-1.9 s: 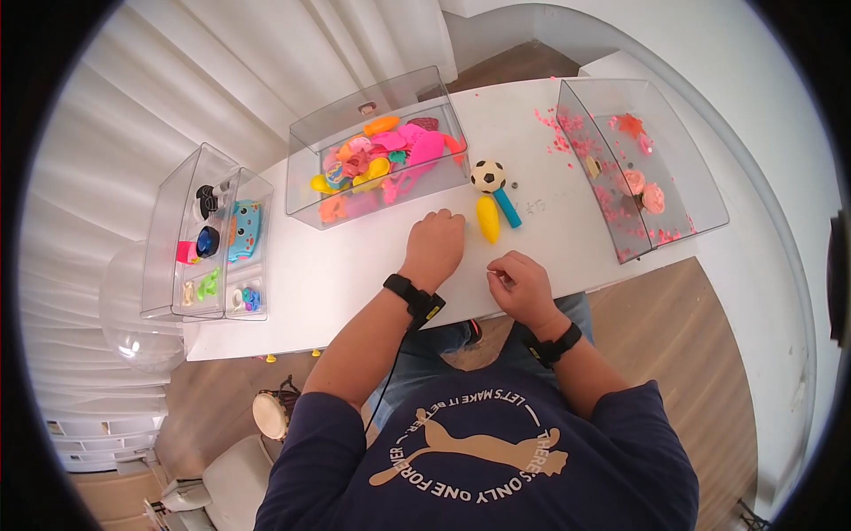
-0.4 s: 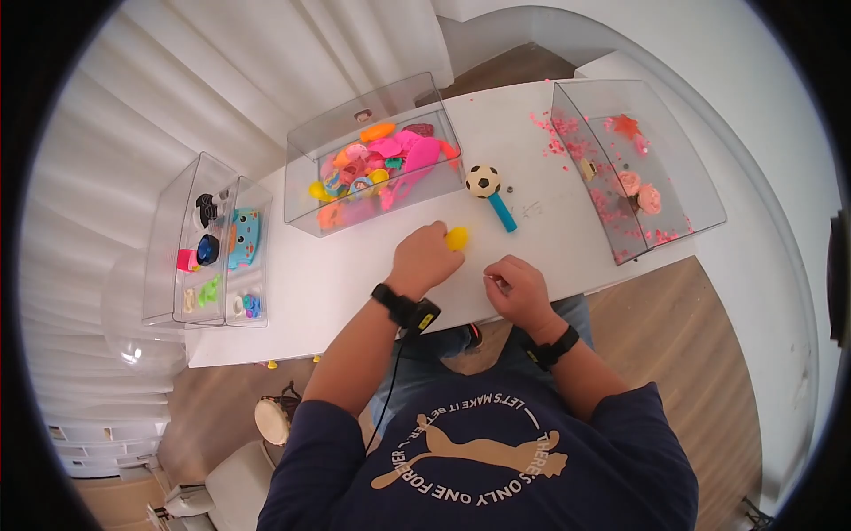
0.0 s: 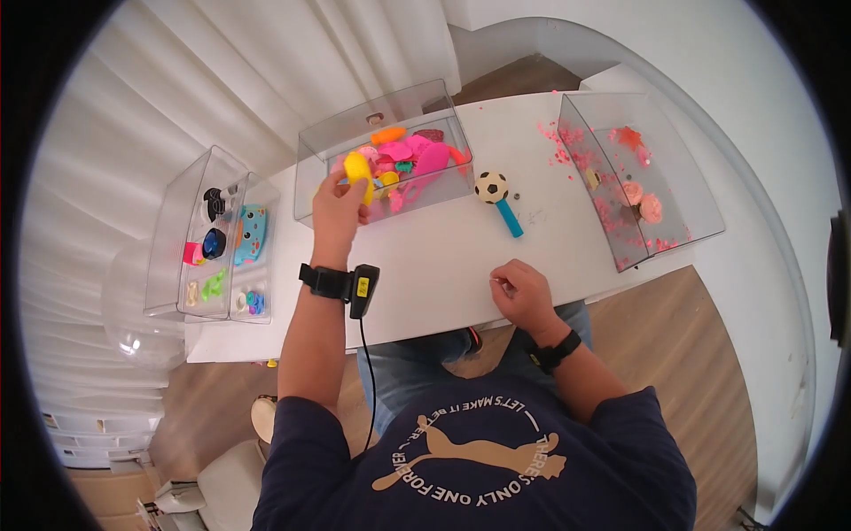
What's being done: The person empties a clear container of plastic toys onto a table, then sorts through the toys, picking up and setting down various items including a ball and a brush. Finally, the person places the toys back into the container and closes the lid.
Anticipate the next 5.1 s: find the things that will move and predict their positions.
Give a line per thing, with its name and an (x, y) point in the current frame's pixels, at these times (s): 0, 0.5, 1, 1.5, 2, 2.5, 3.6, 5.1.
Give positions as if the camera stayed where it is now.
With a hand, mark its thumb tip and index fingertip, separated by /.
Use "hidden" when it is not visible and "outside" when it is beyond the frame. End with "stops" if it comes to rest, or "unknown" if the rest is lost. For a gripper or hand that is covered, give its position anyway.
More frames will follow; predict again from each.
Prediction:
soccer ball rattle with blue handle: (495, 194) (495, 194) (493, 194) (519, 162) (402, 129) (407, 161) stops
yellow toy corn: (359, 175) (395, 186) stops
left hand: (367, 185)/(359, 178) (334, 294)/(326, 285) (330, 306)/(320, 301) (331, 310)/(321, 304) (332, 312)/(322, 306) (333, 313)/(325, 308) (335, 308)/(331, 304) (296, 213)/(287, 222)
right hand: (495, 282)/(497, 280) (493, 278)/(494, 270) (510, 231)/(521, 214) (539, 177)/(539, 190) (428, 122)/(426, 119) (451, 121)/(454, 102) (464, 133)/(470, 148) (465, 136)/(476, 152)

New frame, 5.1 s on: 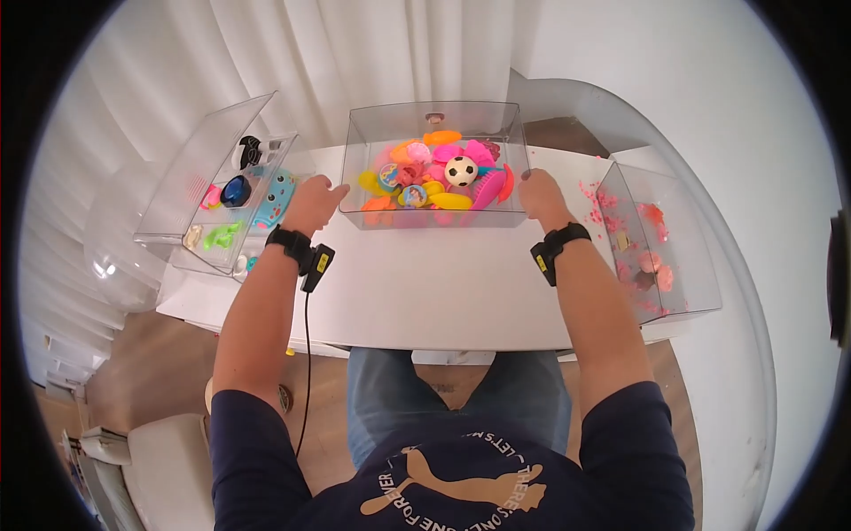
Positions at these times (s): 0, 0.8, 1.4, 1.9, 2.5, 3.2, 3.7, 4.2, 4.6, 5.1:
clear gray plastic container: (433, 162) (431, 163) (429, 160) (433, 159) (436, 159) (440, 152) stops
left hand: (341, 187)/(326, 194) (345, 196)/(344, 202) (344, 194)/(342, 194) (351, 191)/(348, 193) (353, 168)/(349, 188) (352, 162)/(353, 173) (354, 165)/(356, 175) (357, 170)/(359, 179) (358, 170)/(361, 177) (362, 175)/(358, 178)
right hand: (522, 169)/(524, 187) (522, 184)/(525, 179) (523, 163)/(526, 164) (528, 172)/(529, 180) (527, 165)/(525, 166) (530, 158)/(530, 155) (529, 155)/(533, 157) (529, 156)/(533, 157) (530, 160)/(533, 162) (523, 171)/(534, 175)

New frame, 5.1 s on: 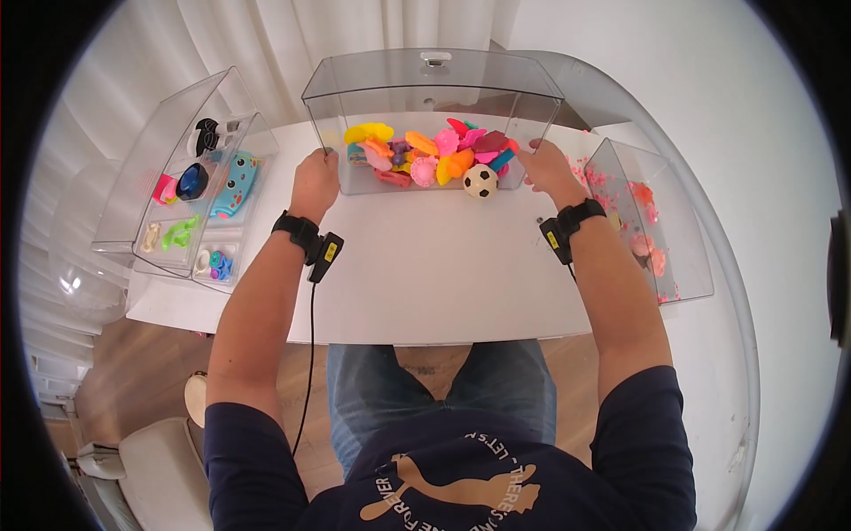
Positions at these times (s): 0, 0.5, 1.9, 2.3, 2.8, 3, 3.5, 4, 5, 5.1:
soccer ball rattle with blue handle: (484, 178) (505, 194) (396, 204) (396, 204) (399, 238) (404, 249) (399, 239) (398, 226) (395, 237) (395, 238)
coral red toy basket: (394, 177) (394, 177) hidden hidden (332, 219) (296, 261) stops
pale pink toy shell: (376, 157) (376, 157) (375, 156) (378, 157) (370, 194) (349, 214) stops
left hand: (333, 154)/(329, 157) (339, 254)/(328, 234) (401, 292)/(379, 250) (399, 299)/(376, 260) (406, 298)/(376, 254) (407, 297)/(380, 251) (399, 285)/(404, 251) (399, 262)/(401, 228) (379, 261)/(390, 232) (379, 262)/(393, 234)
right hand: (518, 150)/(529, 153) (500, 220)/(508, 179) (404, 172)/(402, 144) (388, 182)/(393, 149) (391, 211)/(387, 190) (387, 205)/(384, 186) (458, 146)/(473, 129) (442, 168)/(445, 148) (460, 172)/(458, 159) (481, 167)/(482, 157)

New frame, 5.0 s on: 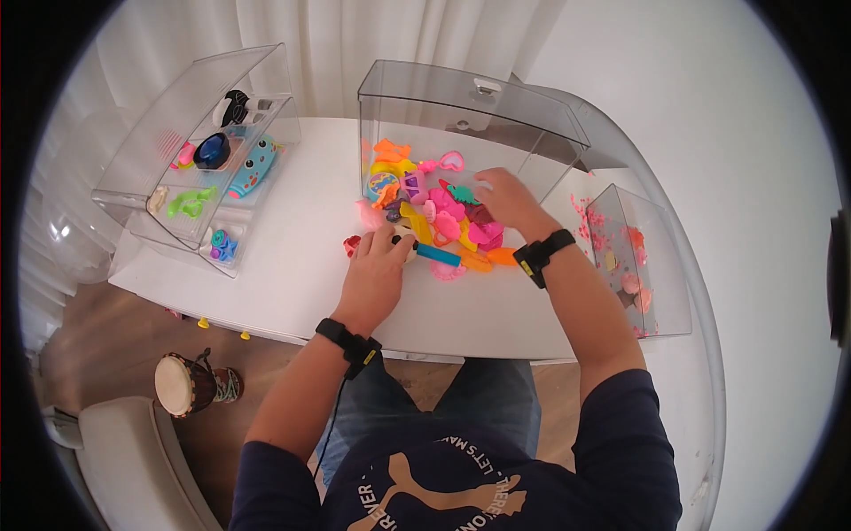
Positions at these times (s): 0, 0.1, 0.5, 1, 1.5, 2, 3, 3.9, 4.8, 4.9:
soccer ball rattle with blue handle: (412, 246) (412, 246) (412, 247) (406, 262) stops
blue patterned toy egg: (382, 187) (382, 187) (382, 187) (382, 187) (382, 187) (382, 187) (382, 187) (382, 187) (382, 187) (352, 197)
orange toy animal: (391, 150) (391, 150) (391, 150) (391, 150) (391, 150) (391, 150) (391, 150) (389, 152) (378, 172) (379, 178)
left hand: (395, 265)/(411, 239) (396, 267)/(414, 241) (396, 271)/(414, 245) (385, 307)/(403, 266) (397, 314)/(405, 271) (396, 311)/(404, 268) unknown
right hand: (477, 195)/(476, 182) (496, 193)/(498, 184) (500, 199)/(502, 192) (487, 212)/(484, 213) (460, 171)/(449, 159) (466, 188)/(457, 174) (525, 277)/(516, 251) (402, 171)/(397, 149) (388, 176)/(380, 171) (389, 180)/(379, 175)

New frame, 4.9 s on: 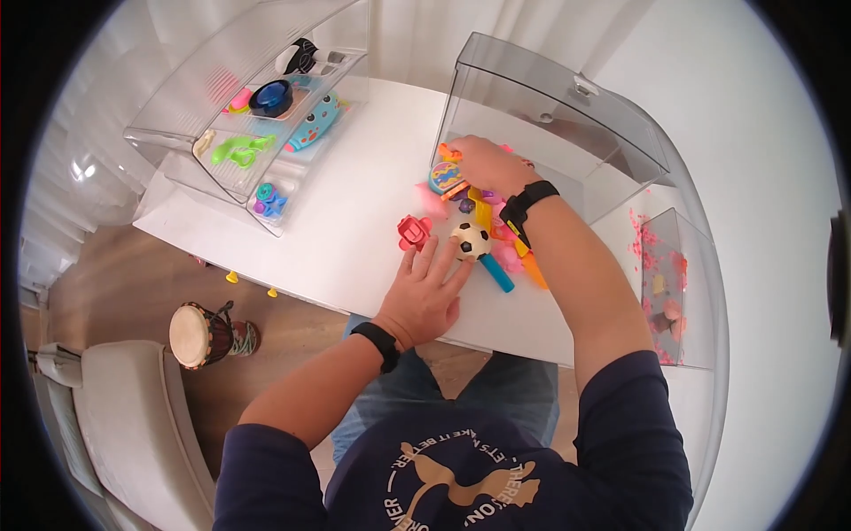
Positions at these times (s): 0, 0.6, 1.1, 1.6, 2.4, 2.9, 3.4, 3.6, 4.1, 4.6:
orange oblong toy food: hidden hidden hidden hidden (591, 286) (591, 286) (591, 286) (591, 286) (608, 315) (522, 233)
blue patterned toy egg: (445, 177) (438, 184) (428, 194) (416, 200) stops
orange toy animal: (451, 155) (449, 169) (450, 194) stops
right hand: (464, 161)/(452, 153) (459, 168)/(451, 159) (451, 173)/(444, 171) (486, 151)/(477, 142) (525, 188)/(510, 180) (552, 197)/(538, 189) (554, 199)/(541, 184) (597, 248)/(590, 222) (605, 323)/(607, 300) (524, 242)/(521, 214)

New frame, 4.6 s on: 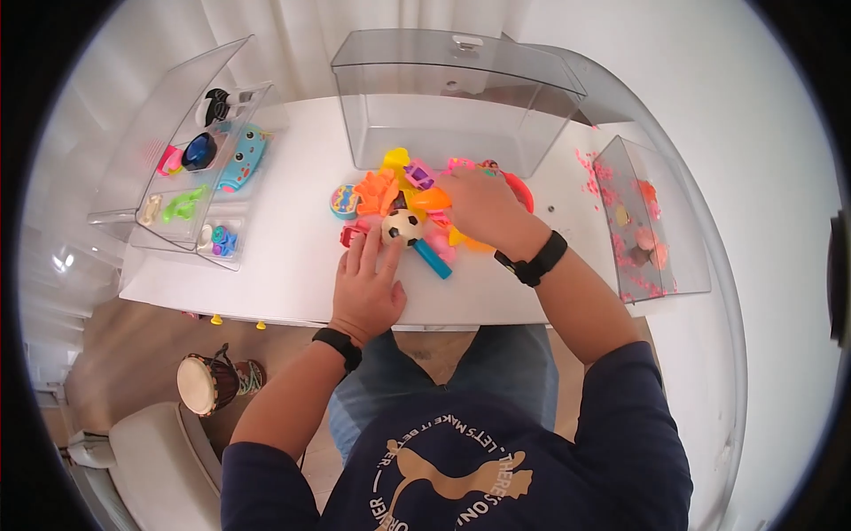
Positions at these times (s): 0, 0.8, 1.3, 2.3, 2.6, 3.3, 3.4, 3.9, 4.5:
yellow plastic toy figure: (396, 161) (385, 164) (385, 175) stops
red toy chili pepper: (520, 190) hidden hidden hidden hidden (537, 202) stops
right hand: (454, 210)/(443, 185) (400, 160)/(394, 158) (419, 153)/(400, 145) (452, 152)/(442, 148) (460, 169)/(451, 163) (495, 175)/(482, 170) (497, 178)/(483, 173) (510, 169)/(502, 161) (534, 137)/(540, 138)

